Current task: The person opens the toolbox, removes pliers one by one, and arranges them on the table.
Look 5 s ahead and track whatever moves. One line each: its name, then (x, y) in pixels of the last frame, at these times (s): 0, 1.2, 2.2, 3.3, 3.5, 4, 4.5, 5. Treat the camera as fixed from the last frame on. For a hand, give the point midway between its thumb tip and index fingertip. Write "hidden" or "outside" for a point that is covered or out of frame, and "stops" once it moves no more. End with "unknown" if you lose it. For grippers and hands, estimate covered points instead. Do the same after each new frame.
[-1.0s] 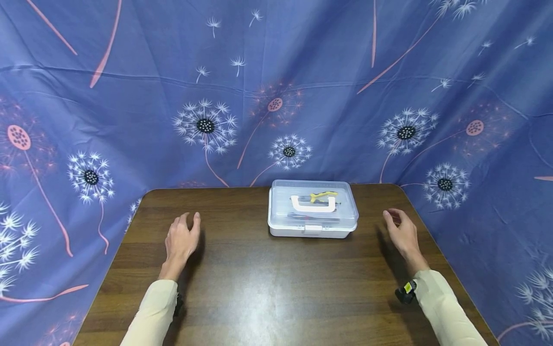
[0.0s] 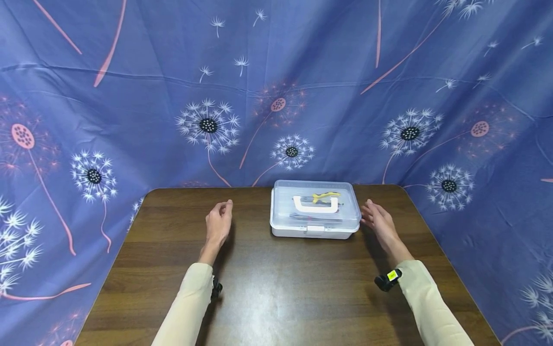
white toolbox with clear lid: (314, 210) (314, 209) (308, 213) (297, 230) (296, 233) (294, 243) stops
left hand: (233, 203) (277, 198) (272, 204) (257, 222) (256, 226) (251, 236) (251, 238) (251, 230)
right hand: (375, 202) (361, 200) (355, 206) (346, 220) (345, 223) (345, 233) (347, 239) (351, 267)

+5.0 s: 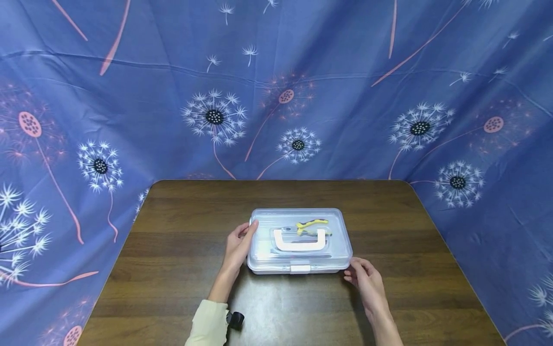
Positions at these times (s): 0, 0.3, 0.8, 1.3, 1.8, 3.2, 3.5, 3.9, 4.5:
right hand: (356, 262) (339, 274) (309, 274) (306, 275) (310, 283) (330, 281) (350, 270) (351, 261) (358, 247)

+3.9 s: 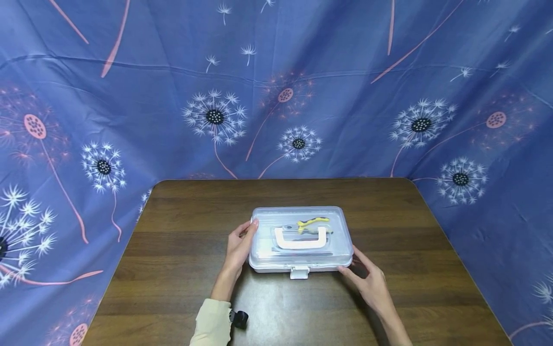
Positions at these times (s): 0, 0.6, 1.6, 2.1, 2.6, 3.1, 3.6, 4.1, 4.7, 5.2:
white toolbox with clear lid: (301, 239) (301, 236) (300, 235) (300, 232) (299, 229) stops
right hand: (352, 259) (358, 245) (359, 215) (357, 195) (350, 188) (345, 189) (339, 191) (335, 196) (345, 192) (343, 172)

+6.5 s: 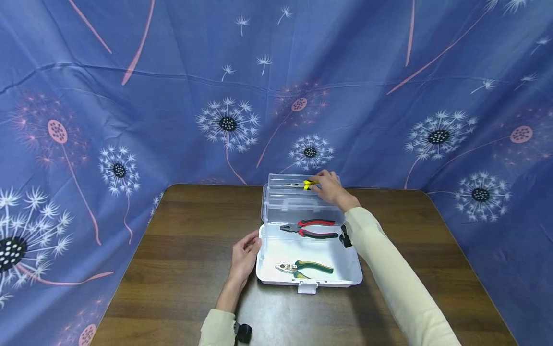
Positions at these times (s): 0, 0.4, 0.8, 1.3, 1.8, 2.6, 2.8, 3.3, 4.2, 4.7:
yellow needle-nose pliers: (311, 185) (311, 183) (308, 184) (313, 176) (333, 180) (377, 206) (378, 217) (373, 241) (377, 246) (377, 246)
right hand: (314, 183) (313, 184) (312, 186) (320, 177) (343, 174) (386, 201) (387, 214) (381, 236) (387, 235) (369, 218)

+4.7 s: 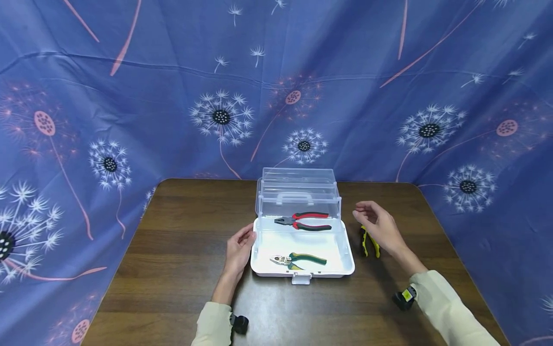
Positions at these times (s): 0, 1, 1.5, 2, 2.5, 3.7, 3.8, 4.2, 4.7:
red and black pliers: (302, 221) (300, 222) (300, 222) (297, 223) (300, 221) (359, 210) (367, 213) (387, 229) (397, 243)
right hand: (361, 210) (309, 219) (303, 223) (299, 229) (301, 225) (364, 204) (371, 207) (394, 224) (404, 238)

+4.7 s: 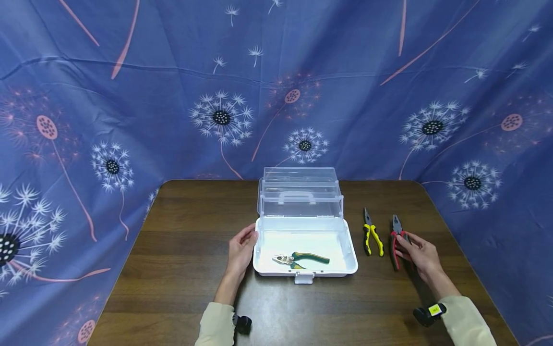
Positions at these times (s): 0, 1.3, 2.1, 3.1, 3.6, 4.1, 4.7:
green and yellow pliers: (299, 259) (299, 259) (299, 259) (296, 260) (294, 261) (299, 254) (325, 239)
right hand: (408, 236) (393, 235) (344, 242) (302, 263) (299, 266) (299, 263) (323, 240)

